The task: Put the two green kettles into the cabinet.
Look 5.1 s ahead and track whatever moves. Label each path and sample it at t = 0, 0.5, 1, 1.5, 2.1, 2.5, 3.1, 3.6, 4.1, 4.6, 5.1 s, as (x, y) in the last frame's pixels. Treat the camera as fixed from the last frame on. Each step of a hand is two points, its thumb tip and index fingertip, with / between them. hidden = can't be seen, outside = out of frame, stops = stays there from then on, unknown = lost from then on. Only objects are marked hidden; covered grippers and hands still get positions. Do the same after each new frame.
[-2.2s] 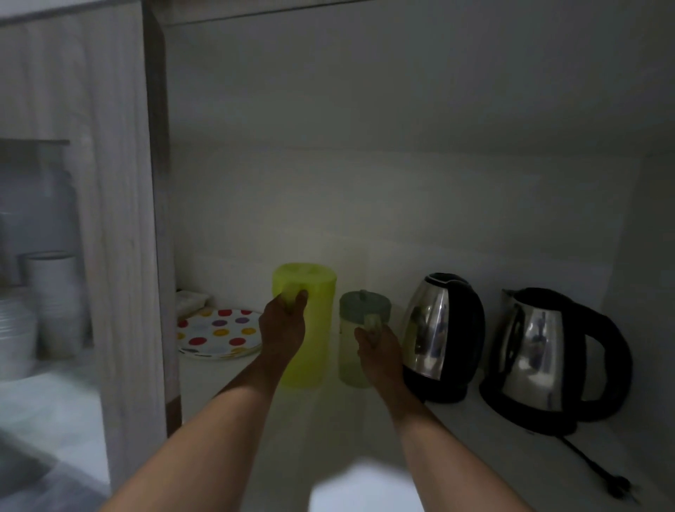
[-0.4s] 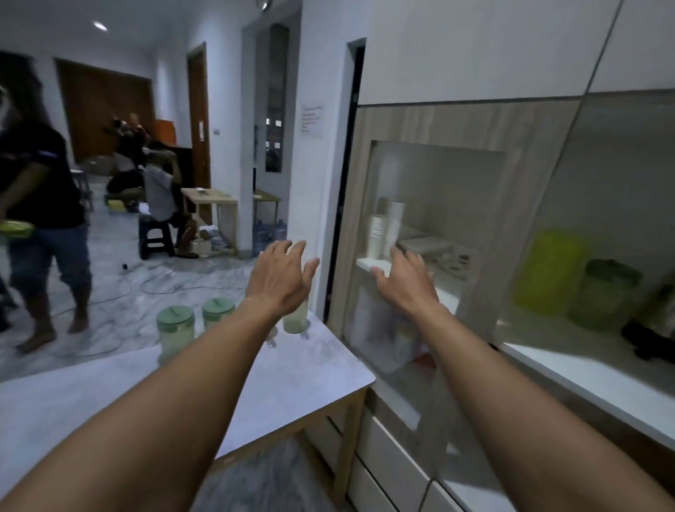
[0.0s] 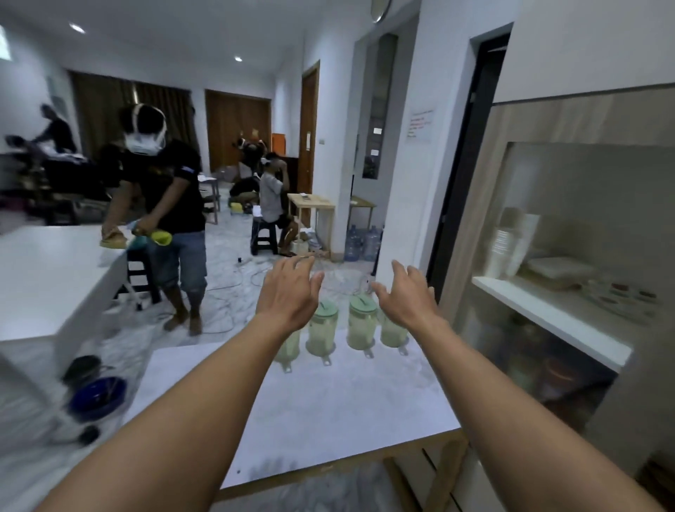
green lidded pitcher: (287, 342) (287, 342) (287, 342) (283, 326) (280, 321) (281, 300) (341, 279) (431, 337) outside outside outside
green lidded pitcher: (322, 327) (322, 327) (322, 327) (320, 319) (320, 320) (323, 304) (394, 310) (563, 443) outside hidden outside
left hand: (319, 271)/(310, 258) (279, 298)/(271, 289) (289, 325)/(277, 323) (298, 325)/(291, 333) (285, 318)/(283, 327) (280, 294)/(277, 305) (333, 275)/(328, 288) (430, 336)/(418, 359) outside outside outside
right hand: (378, 280)/(397, 261) (323, 306)/(338, 292) (320, 323)/(331, 316) (314, 327)/(317, 331) (319, 324)/(320, 329) (323, 306)/(326, 312) (392, 307)/(392, 316) (572, 427)/(561, 449) unknown

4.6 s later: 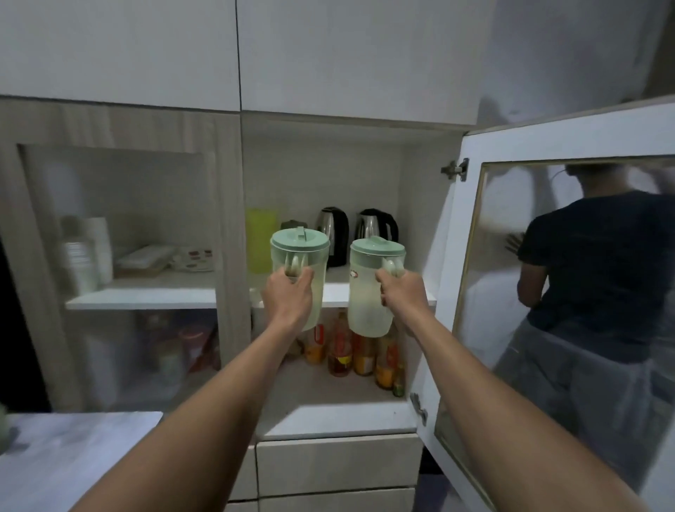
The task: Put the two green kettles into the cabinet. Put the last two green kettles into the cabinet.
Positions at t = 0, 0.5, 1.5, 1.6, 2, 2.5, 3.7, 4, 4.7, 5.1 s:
green lidded pitcher: (299, 278) (293, 254) (293, 249) (291, 249) stops
green lidded pitcher: (376, 286) (349, 258) (327, 245) (326, 245) stops
left hand: (309, 267)/(310, 279) (298, 246)/(300, 257) (296, 243)/(297, 251) (295, 242)/(296, 250) (294, 239)/(292, 247) (300, 232)/(280, 234) (16, 321)/outside outside outside outside
right hand: (378, 275)/(380, 285) (351, 251)/(353, 259) (327, 244)/(330, 249) (326, 243)/(328, 249) (323, 240)/(322, 250) (322, 235)/(343, 235) (93, 303)/(104, 280) (20, 343)/(30, 321) outside/(5, 395) outside

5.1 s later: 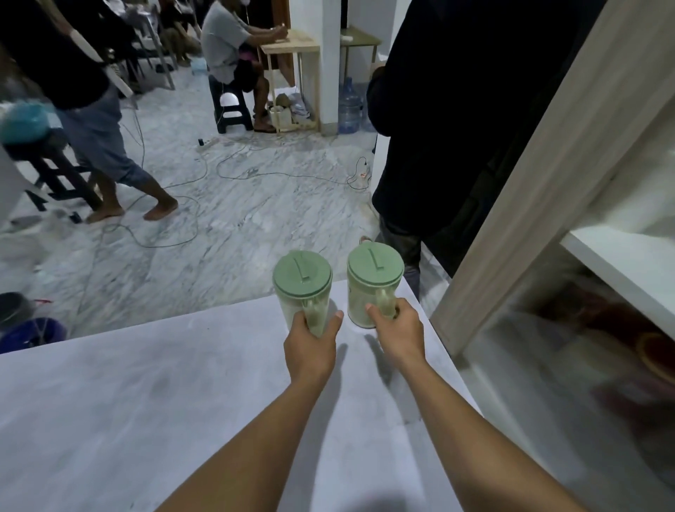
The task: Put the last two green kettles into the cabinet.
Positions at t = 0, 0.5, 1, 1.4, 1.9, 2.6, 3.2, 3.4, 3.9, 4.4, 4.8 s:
green lidded pitcher: (303, 291) (293, 293) (243, 280) (201, 352) hidden hidden hidden hidden hidden hidden hidden
green lidded pitcher: (373, 284) (365, 301) (387, 301) (522, 504) hidden hidden hidden hidden hidden hidden hidden
left hand: (337, 310)/(323, 320) (298, 310)/(296, 322) (240, 297)/(239, 313) (158, 396)/(165, 425) unknown
right hand: (370, 304)/(379, 310) (367, 303)/(370, 313) (385, 317)/(383, 334) outside unknown

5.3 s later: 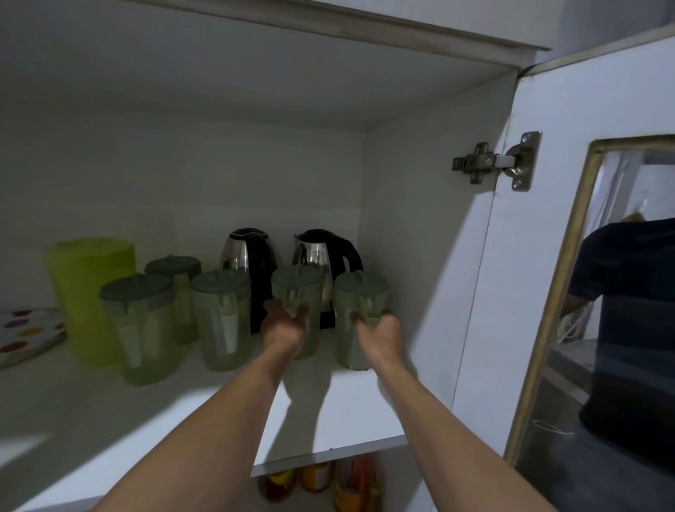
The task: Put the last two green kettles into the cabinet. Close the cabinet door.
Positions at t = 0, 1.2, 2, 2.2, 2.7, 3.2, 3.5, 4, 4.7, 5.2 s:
wood-framed glass cabinet door: (612, 375) (612, 375) (612, 375) hidden hidden hidden hidden hidden outside (232, 471)
left hand: (305, 304)/(278, 307) (349, 302)/(337, 285) unknown
right hand: (352, 312)/(361, 322) (523, 400)/(557, 311) unknown

